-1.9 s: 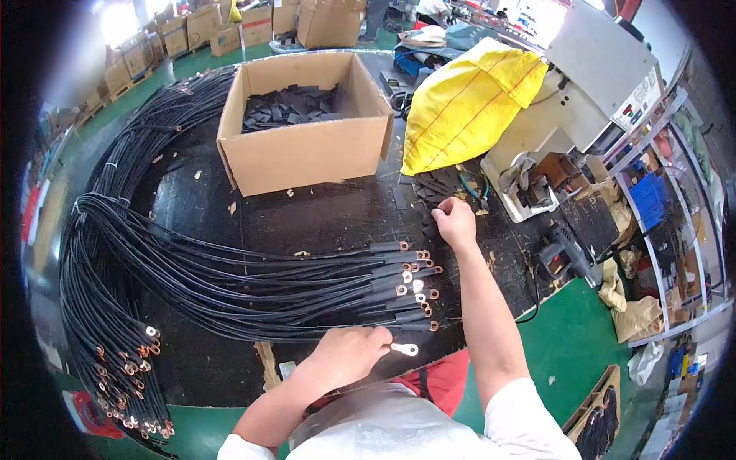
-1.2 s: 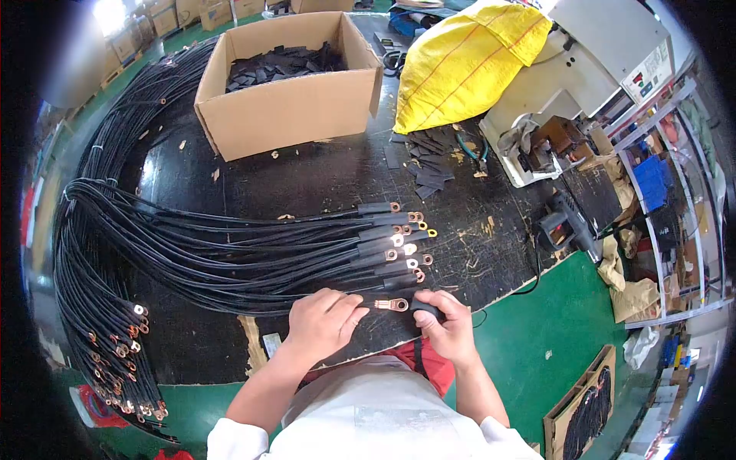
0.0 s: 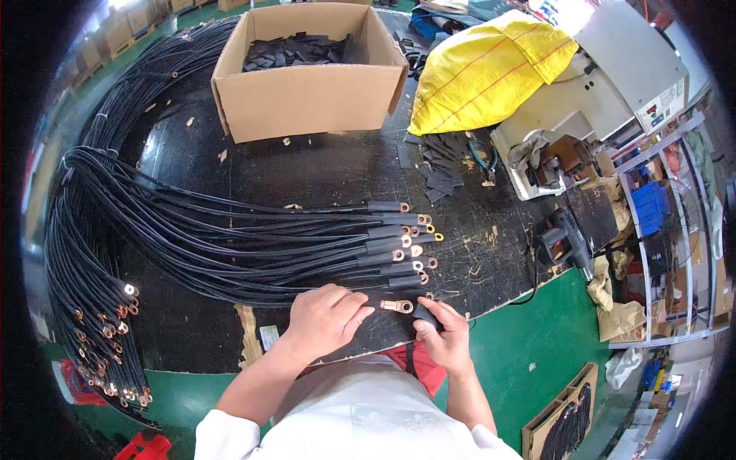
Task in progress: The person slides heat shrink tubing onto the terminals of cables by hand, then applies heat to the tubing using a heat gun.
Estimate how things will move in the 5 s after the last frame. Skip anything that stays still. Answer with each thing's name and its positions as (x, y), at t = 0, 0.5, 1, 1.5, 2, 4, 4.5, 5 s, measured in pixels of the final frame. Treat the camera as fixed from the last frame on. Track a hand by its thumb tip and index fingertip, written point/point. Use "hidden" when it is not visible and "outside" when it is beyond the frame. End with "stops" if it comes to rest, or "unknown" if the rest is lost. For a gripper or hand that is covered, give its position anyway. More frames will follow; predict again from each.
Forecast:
black heat gun: (563, 242) (563, 242) (563, 242) (563, 242) (563, 242) (563, 242) (503, 308) (493, 320)
black heat shrink sleeve: (425, 315) (426, 317) (417, 317) (382, 316) (378, 317) (377, 305) stops
left hand: (368, 311)/(362, 301) (367, 310)/(362, 301) (368, 315)/(363, 305) (359, 325)/(354, 313) (357, 325)/(357, 310) unknown
right hand: (413, 323)/(419, 300) (417, 318)/(415, 306) (404, 323)/(404, 303) (372, 326)/(369, 302) (368, 327)/(371, 305) (589, 333)/(596, 324) (538, 416)/(536, 381) (512, 422)/(505, 383)

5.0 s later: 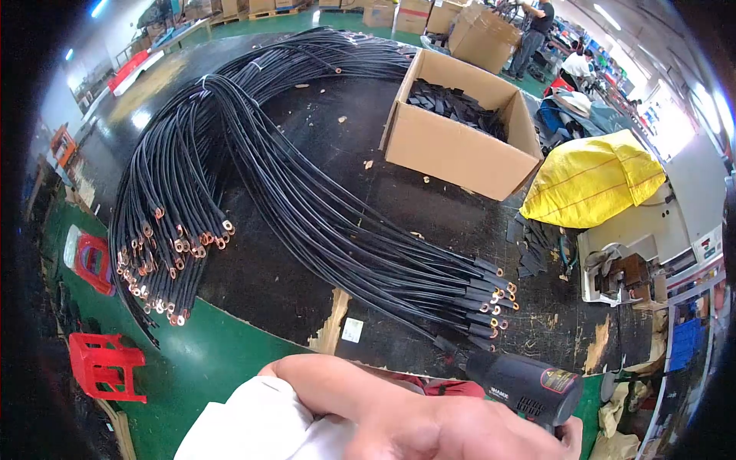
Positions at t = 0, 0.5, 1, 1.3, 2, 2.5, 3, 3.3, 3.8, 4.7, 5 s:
black heat gun: (529, 388) (532, 385) (543, 372) (539, 369) (529, 367) (521, 362) (517, 361) (519, 363) (519, 364) (544, 377) (562, 373)
left hand: outside (421, 357)/(420, 346) (408, 321)/(403, 316) (391, 323)/(386, 320) (361, 342)/(357, 343) (359, 342)/(357, 343) (357, 343)/(356, 345) (357, 344)/(356, 346) (360, 347)/(356, 345) (359, 346)/(356, 346) (390, 339)/(397, 327)
right hand: (540, 446)/(538, 421) (530, 447)/(530, 424) (542, 437)/(539, 414) (541, 433)/(538, 409) (533, 433)/(534, 404) (528, 430)/(524, 404) (524, 430)/(520, 406) (523, 432)/(523, 405) (523, 434)/(522, 403) (537, 444)/(536, 416) (547, 437)/(549, 406)

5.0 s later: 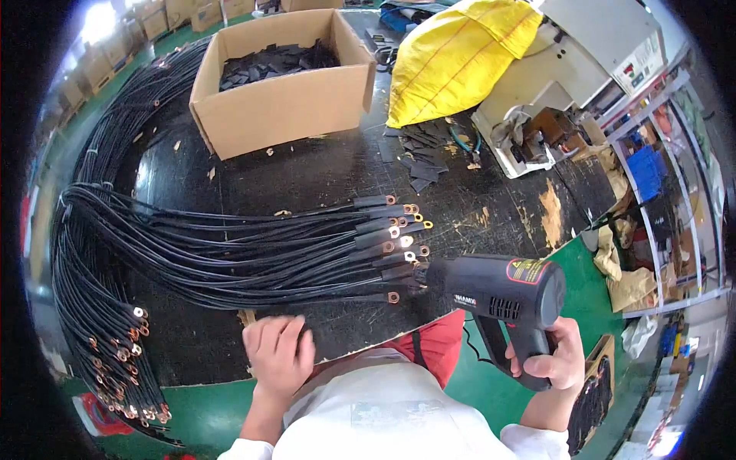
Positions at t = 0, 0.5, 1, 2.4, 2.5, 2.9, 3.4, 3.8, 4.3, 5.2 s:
black heat gun: (504, 293) (520, 302) (521, 313) (512, 304) (511, 305) (498, 309) (490, 308) (492, 302) (497, 293) (511, 289)
left hand: (304, 336)/(300, 323) (339, 311)/(339, 300) (339, 308)/(345, 300) (308, 347)/(313, 343) stops
right hand: (528, 369)/(515, 329) (540, 374)/(528, 338) (542, 383)/(531, 348) (535, 374)/(521, 339) (534, 375)/(520, 340) (526, 380)/(510, 345) (519, 380)/(503, 345) (517, 376)/(504, 341) (523, 368)/(510, 332) (533, 361)/(521, 326)

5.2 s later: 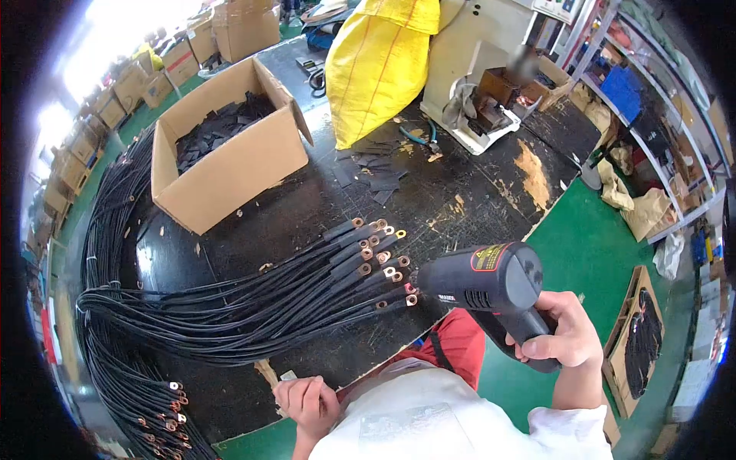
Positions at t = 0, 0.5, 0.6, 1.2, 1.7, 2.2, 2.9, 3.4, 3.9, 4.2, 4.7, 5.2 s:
black heat gun: (485, 283) (477, 273) (468, 274) (483, 276) (483, 281) (455, 285) (435, 287) (440, 293) (473, 286) (476, 288) (468, 321) (469, 261)
left hand: (317, 383)/(320, 380) (320, 382)/(320, 378) (318, 379)/(317, 373) (358, 325)/(338, 307) (363, 332)/(350, 320) (318, 388)/(316, 384) (319, 385)/(320, 382) (321, 385)/(320, 383) (318, 385)/(320, 384) (318, 386)/(320, 384) (317, 385)/(319, 383) (347, 339)/(334, 321)
right hand: (526, 353)/(508, 317) (517, 346)/(493, 304) (508, 345)/(485, 304) (523, 348)/(500, 309) (524, 350)/(502, 312) (504, 353)/(481, 318) (491, 351)/(464, 314) (493, 358)/(469, 323) (521, 354)/(501, 320) (522, 354)/(504, 320) (521, 377)/(494, 342) (511, 334)/(495, 307)

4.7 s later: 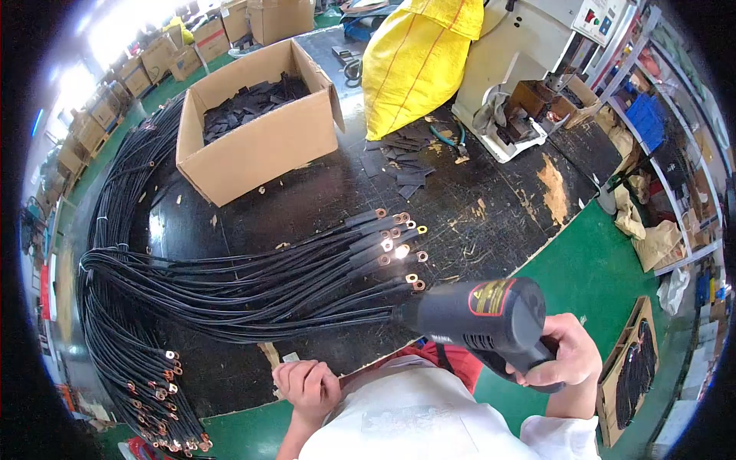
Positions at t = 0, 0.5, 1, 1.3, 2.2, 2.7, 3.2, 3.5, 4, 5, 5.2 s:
black heat gun: (483, 320) (491, 260) (499, 266) (499, 275) (484, 265) (474, 267) (457, 271) (457, 265) (452, 263) (456, 270) (439, 302)
left hand: (321, 370)/(323, 367) (358, 326)/(347, 307) (340, 306)/(327, 287) (334, 311)/(327, 298) (316, 369)/(318, 361) (315, 370)/(317, 364) stops
right hand: (528, 380)/(505, 344) (523, 335)/(510, 309) (533, 342)/(515, 310) (534, 350)/(512, 312) (520, 336)/(499, 298) (510, 338)/(489, 303) (498, 345)/(476, 310) (493, 343)/(474, 307) (488, 343)/(471, 306) (487, 354)/(471, 313) (483, 373)/(463, 334)

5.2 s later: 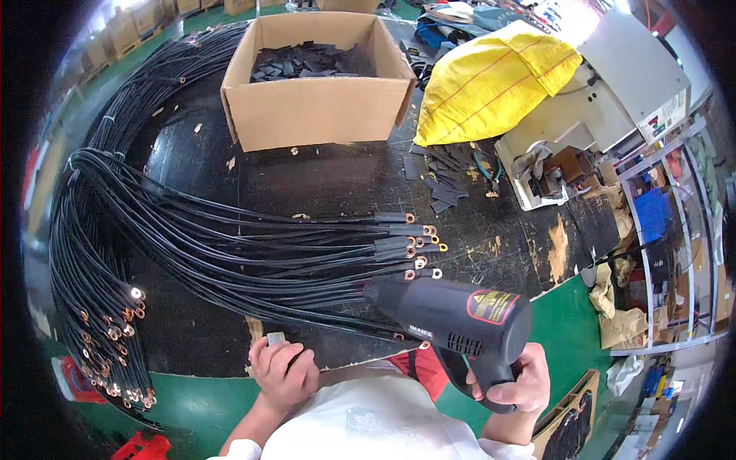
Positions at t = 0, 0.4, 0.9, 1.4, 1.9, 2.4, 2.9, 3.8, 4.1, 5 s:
black heat gun: (467, 323) (467, 321) (501, 303) (514, 296) (528, 302) (530, 308) (523, 309) (483, 332) (496, 331) (511, 302)
bundle of black cables with copper lugs: (244, 258) (244, 258) (244, 258) (244, 258) (251, 261) (261, 265) (264, 263) (262, 264) (262, 264) (249, 262)
left hand: (304, 362)/(309, 356) (303, 362)/(309, 356) (304, 358)/(311, 356) (319, 349)/(322, 340) (372, 303)/(360, 285) (373, 309)/(364, 304) (368, 298)/(366, 282) (341, 290)/(344, 275) (343, 290)/(346, 276) (352, 285)/(348, 267)
right hand: (492, 396)/(481, 358) (488, 394)/(480, 357) (511, 376)/(503, 338) (518, 365)/(511, 332) (529, 369)/(520, 336) (534, 374)/(526, 342) (531, 374)/(522, 346) (505, 401)/(493, 366) (510, 403)/(501, 364) (523, 374)/(512, 335)

